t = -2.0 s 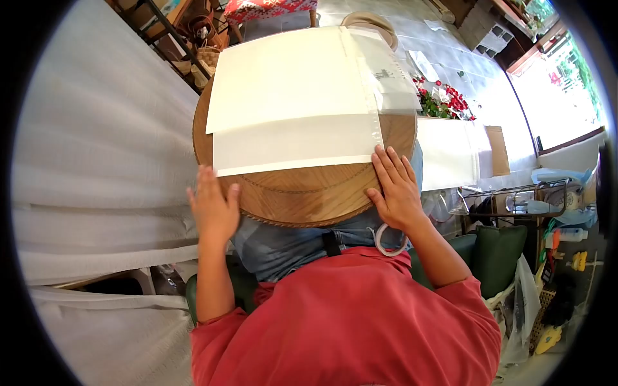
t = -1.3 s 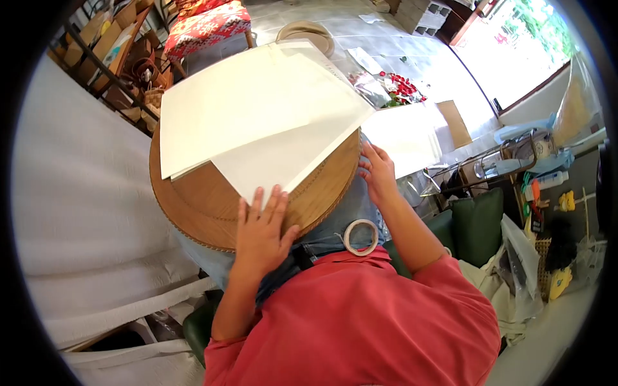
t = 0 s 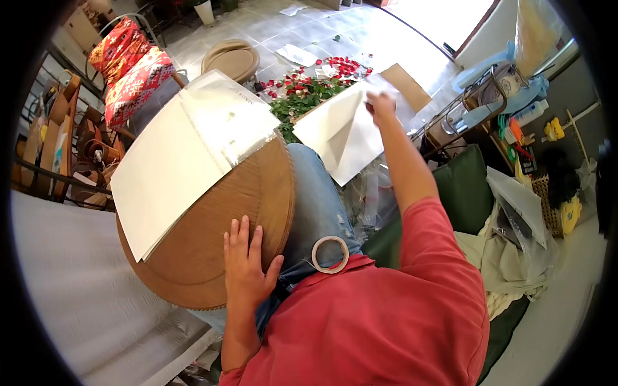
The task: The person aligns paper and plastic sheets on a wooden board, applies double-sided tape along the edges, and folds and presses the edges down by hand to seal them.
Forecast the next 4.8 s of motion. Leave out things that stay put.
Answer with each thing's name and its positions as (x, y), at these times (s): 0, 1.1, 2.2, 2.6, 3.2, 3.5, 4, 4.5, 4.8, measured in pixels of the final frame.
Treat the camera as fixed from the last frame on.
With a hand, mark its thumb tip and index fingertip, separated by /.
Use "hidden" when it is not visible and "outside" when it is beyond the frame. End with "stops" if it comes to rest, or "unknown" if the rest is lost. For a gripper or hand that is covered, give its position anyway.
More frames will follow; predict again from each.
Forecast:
white paper sheet with clear plastic: (343, 132) (344, 125) (333, 146) stops
white paper sheet with clear plastic: (183, 164) (183, 164) (169, 160) (170, 162) (175, 199) (188, 211) (185, 198) stops
roll of double-sided tape: (330, 255) (330, 255) (330, 255) (330, 255) (322, 256) (326, 251) (317, 253) (300, 269) (286, 271)
left hand: (279, 257)/(260, 228) (279, 255)/(259, 226) (171, 211)/(170, 205) (167, 202)/(169, 201) (193, 250)/(190, 246) (224, 271)/(216, 260) (221, 252)/(205, 234) (220, 252)/(196, 232) unknown
right hand: (367, 93)/(374, 90) (373, 135)/(379, 138) (339, 193)/(340, 181) (316, 240)/(313, 231) (311, 271)/(310, 259) (317, 277)/(323, 262) (313, 274)/(317, 266) (296, 294)/(298, 288) (280, 299)/(280, 295)

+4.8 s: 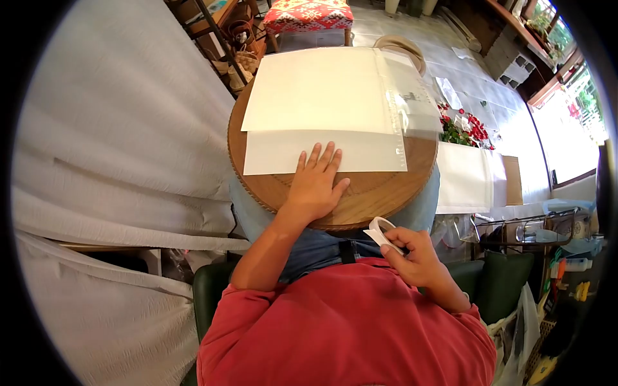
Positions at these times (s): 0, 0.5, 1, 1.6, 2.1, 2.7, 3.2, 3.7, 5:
roll of double-sided tape: (384, 234) (388, 215) (394, 213) (430, 176) (432, 184) stops
right hand: (383, 248)/(384, 245) (385, 230)/(385, 223) (396, 215)/(393, 206) (424, 167)/(425, 167) (413, 163)/(417, 163) stops

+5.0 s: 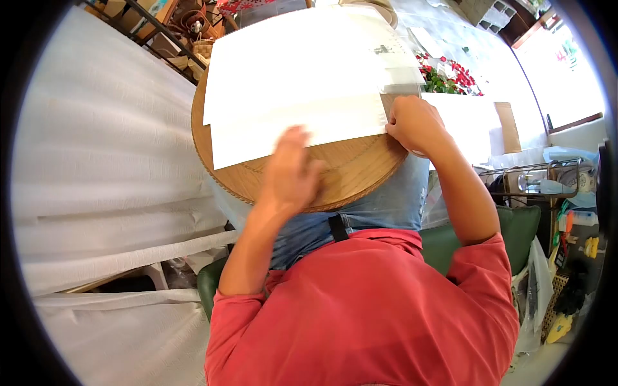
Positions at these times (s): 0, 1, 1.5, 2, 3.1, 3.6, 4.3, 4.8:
white paper sheet with clear plastic: (293, 93) (293, 93) (293, 93) (293, 93) (293, 93) (293, 93) (301, 92) (318, 95)
roll of double-sided tape: (416, 150) hidden hidden (418, 201) (405, 214) stops
left hand: (315, 161)/(306, 132) (380, 124)/(372, 121) (384, 122)/(372, 122) (386, 126)/(382, 116) (235, 180)/(207, 161) (228, 176)/(210, 161) (222, 167)/(210, 155) (256, 175)/(251, 160)
right hand: (395, 123)/(400, 125) (393, 129)/(402, 129) (392, 139)/(398, 144) (398, 219)/(405, 186) (366, 165)/(376, 127) (405, 148)/(413, 124) (449, 115)/(447, 118) (418, 123)/(420, 130)

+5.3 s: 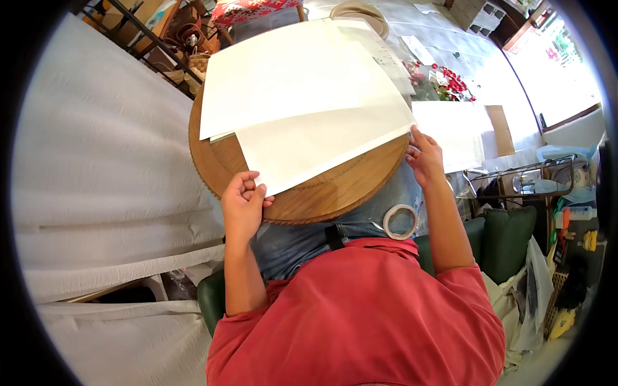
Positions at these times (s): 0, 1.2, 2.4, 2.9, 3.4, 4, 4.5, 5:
white paper sheet with clear plastic: (314, 109) (470, 105) (447, 132) (451, 136) stops
white paper sheet with clear plastic: (261, 58) (261, 58) (261, 58) (261, 58) (314, 58) (294, 62) (302, 64) (295, 66)
left hand: (261, 183)/(258, 173) (272, 181)/(267, 175) (266, 178)/(262, 175) (272, 163)/(267, 154) (286, 111)/(289, 102) (282, 91)/(281, 92) (289, 109)/(289, 104) (288, 106)/(283, 93)
right hand: (412, 128)/(413, 134) (522, 92)/(520, 88) (455, 163)/(456, 164) (449, 154)/(458, 153) (434, 178)/(439, 169) (419, 164)/(423, 152) (324, 144)/(332, 110) (331, 114)/(333, 87)

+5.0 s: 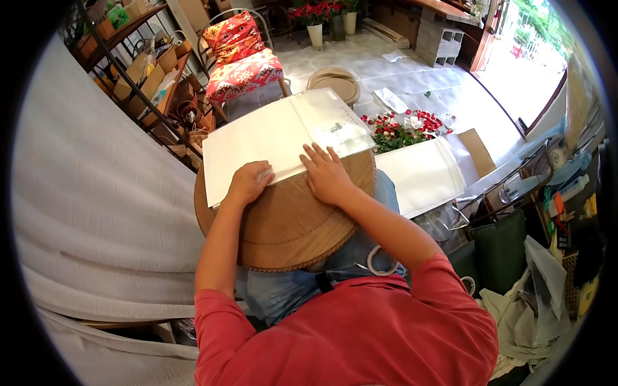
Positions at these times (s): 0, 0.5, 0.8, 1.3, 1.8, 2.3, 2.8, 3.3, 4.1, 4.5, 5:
white paper sheet with clear plastic: (270, 143) (269, 141) (267, 149) (269, 172) stops
roll of double-sided tape: (382, 262) (382, 262) (382, 262) (373, 261) (377, 256) (359, 241) (353, 241) (375, 191) (358, 180) (356, 180) hidden
left hand: (271, 176)/(267, 165) (260, 161)/(260, 159) (270, 180)/(270, 176) (284, 219)/(284, 206) (303, 220)/(299, 194) (324, 262)/(323, 255) (307, 249)/(307, 254) (222, 238)/(226, 240) (217, 237)/(218, 242) stops
right hand: (305, 178)/(304, 155) (278, 196)/(277, 169) (279, 195)/(278, 172) (366, 268)/(371, 258) (373, 262)/(378, 259) (345, 255)/(347, 248) (341, 246)/(345, 239) (356, 190)/(357, 188) (347, 181)/(349, 182) stops

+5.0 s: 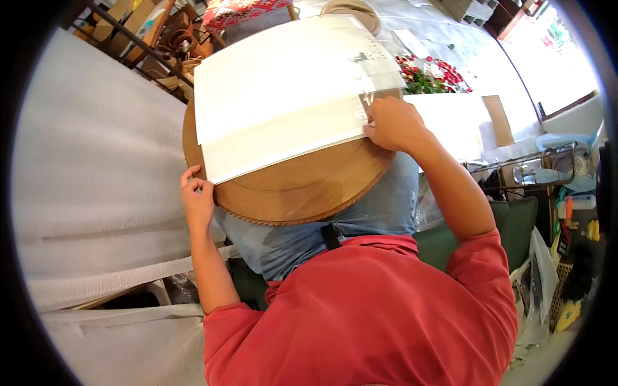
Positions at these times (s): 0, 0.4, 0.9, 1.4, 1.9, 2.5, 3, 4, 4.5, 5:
left hand: (207, 183)/(207, 190) (206, 182)/(207, 191) (206, 182)/(206, 190) (206, 182)/(206, 191) (206, 182)/(206, 190) (208, 182)/(207, 191) (209, 181)/(206, 190) (206, 184)/(203, 195) (265, 170)/(252, 153) (366, 174)/(346, 132)

